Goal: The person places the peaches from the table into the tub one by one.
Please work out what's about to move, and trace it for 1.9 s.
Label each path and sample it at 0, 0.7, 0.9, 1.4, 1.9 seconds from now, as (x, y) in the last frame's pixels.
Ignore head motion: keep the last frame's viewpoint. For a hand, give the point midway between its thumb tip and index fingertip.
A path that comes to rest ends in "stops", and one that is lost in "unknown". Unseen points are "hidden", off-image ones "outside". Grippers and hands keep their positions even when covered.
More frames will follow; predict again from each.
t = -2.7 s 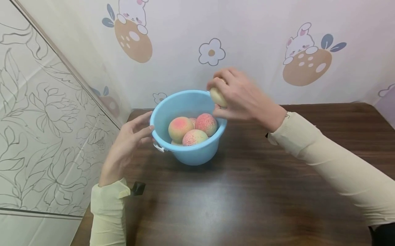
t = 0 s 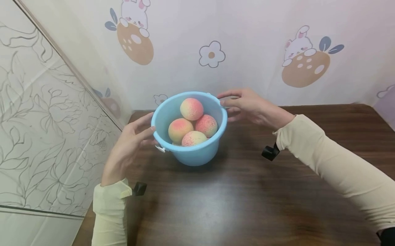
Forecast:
pink and yellow peach: (192, 109) (210, 106) (220, 106) (245, 103) (259, 102)
light blue plastic tub: (189, 128) (209, 126) (220, 126) (246, 124) (261, 123)
left hand: (162, 121) (181, 116) (192, 115) (219, 111) (232, 109)
right hand: (224, 101) (245, 100) (257, 99) (287, 97) (307, 99)

